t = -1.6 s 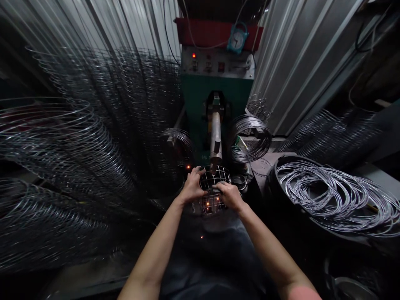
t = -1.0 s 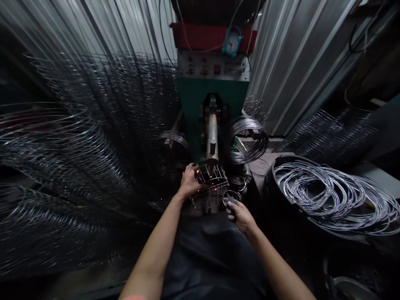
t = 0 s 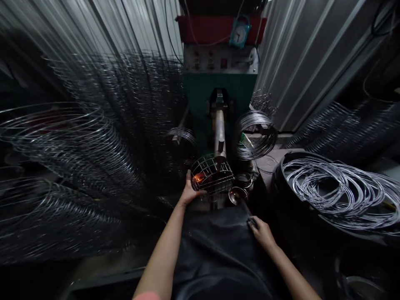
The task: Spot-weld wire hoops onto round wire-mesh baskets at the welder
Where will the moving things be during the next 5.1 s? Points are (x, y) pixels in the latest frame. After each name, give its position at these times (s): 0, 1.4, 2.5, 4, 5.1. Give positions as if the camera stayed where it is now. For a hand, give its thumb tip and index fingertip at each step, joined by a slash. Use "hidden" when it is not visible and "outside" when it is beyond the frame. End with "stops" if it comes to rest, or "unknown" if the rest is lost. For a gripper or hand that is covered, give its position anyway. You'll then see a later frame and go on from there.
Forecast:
round wire-mesh basket: (212, 176) (215, 207) (215, 188) (214, 173) (216, 197)
small metal strip tool: (250, 219) (223, 211) (221, 186) (248, 229) (221, 203)
left hand: (206, 190)/(189, 170) (214, 217)/(213, 188) (214, 189)/(213, 168) (202, 188)/(194, 162) (214, 206)/(212, 182)
right hand: (249, 223)/(247, 221) (224, 218)/(216, 212) (222, 189)/(216, 186) (245, 229)/(243, 225) (226, 211)/(216, 201)

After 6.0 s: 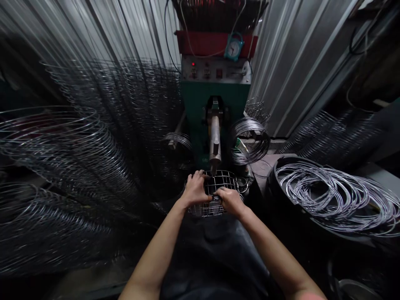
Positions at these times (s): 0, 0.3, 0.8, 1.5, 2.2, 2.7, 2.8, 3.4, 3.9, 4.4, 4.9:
round wire-mesh basket: (214, 193) (215, 192) (214, 184) (211, 178) (208, 195) (215, 198) (214, 198) (215, 197) (215, 194) (213, 189) (211, 182)
small metal strip tool: (216, 195) (217, 195) (230, 192) (252, 218) (223, 201) (218, 200) (216, 198) (216, 201) (217, 196) (221, 187) (243, 215)
left hand: (209, 198)/(209, 178) (212, 196)/(210, 179) (211, 186)/(207, 170) (202, 192)/(192, 165) (198, 205)/(191, 183) (207, 208)/(204, 182) (208, 208)/(206, 183) (208, 205)/(206, 181) (210, 197)/(207, 176) (210, 188)/(205, 170) (208, 178)/(202, 163)
right hand: (219, 198)/(213, 195) (220, 196)/(214, 194) (223, 192)/(222, 186) (250, 211)/(249, 210) (224, 210)/(218, 201) (219, 206)/(209, 201) (219, 203)/(211, 196) (222, 206)/(211, 203) (219, 198)/(212, 195) (219, 189)/(215, 181) (239, 208)/(240, 207)

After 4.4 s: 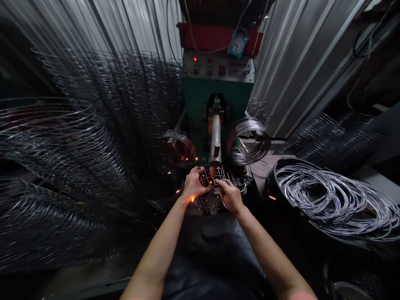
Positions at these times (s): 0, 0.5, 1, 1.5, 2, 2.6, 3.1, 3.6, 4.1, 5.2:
round wire-mesh basket: (212, 188) (210, 181) (206, 175) (208, 201) (210, 200) (212, 198) (210, 190) (210, 184) (210, 193) (208, 185)
small metal strip tool: (221, 187) (242, 216) (244, 232) (218, 202) (216, 204) (214, 193) (221, 188) (229, 209) (231, 239) (229, 250)
left hand: (209, 188)/(204, 169) (208, 178)/(202, 162) (199, 187)/(185, 171) (203, 210)/(202, 184) (206, 207)/(206, 181) (207, 198)/(206, 176) (209, 189)/(204, 170) (208, 181)/(202, 164) (208, 191)/(204, 171) (208, 180)/(200, 166)
right hand: (218, 189)/(215, 181) (238, 208)/(238, 207) (242, 231)/(240, 226) (217, 206)/(212, 206) (220, 209)/(210, 204) (217, 197)/(210, 194) (218, 190)/(215, 181) (225, 209)/(222, 206) (227, 240)/(223, 241) (227, 250)/(222, 252)

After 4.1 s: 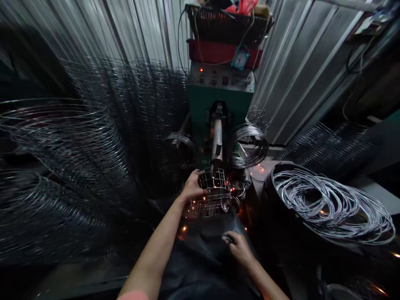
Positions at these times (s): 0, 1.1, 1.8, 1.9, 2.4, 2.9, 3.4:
round wire-mesh basket: (209, 193) (208, 186) (212, 198) (212, 197) (211, 196) (212, 193) (191, 211)
small metal strip tool: (228, 239) (226, 250) (227, 250) (229, 244) (220, 173) (222, 170) hidden
left hand: (208, 192)/(205, 172) (208, 181)/(201, 167) (208, 198)/(205, 177) (209, 199)/(205, 177) (208, 172)/(205, 176) (206, 173)/(206, 171) (168, 199)/(176, 202)
right hand: (224, 239)/(220, 240) (224, 250)/(219, 252) (224, 249)/(219, 252) (225, 243)/(221, 245) (217, 173)/(217, 175) (219, 169)/(221, 171) unknown

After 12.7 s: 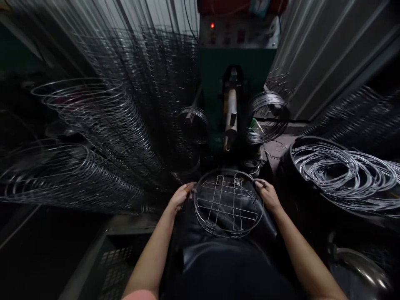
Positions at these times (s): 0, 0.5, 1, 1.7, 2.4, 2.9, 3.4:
steel wire hoop: hidden hidden hidden hidden hidden (217, 184) (226, 206)
small metal strip tool: (335, 198) (260, 206) (257, 206) (258, 212) (259, 207) (262, 182) (260, 197)
left hand: (195, 185)/(197, 184) (201, 194)/(202, 187) unknown

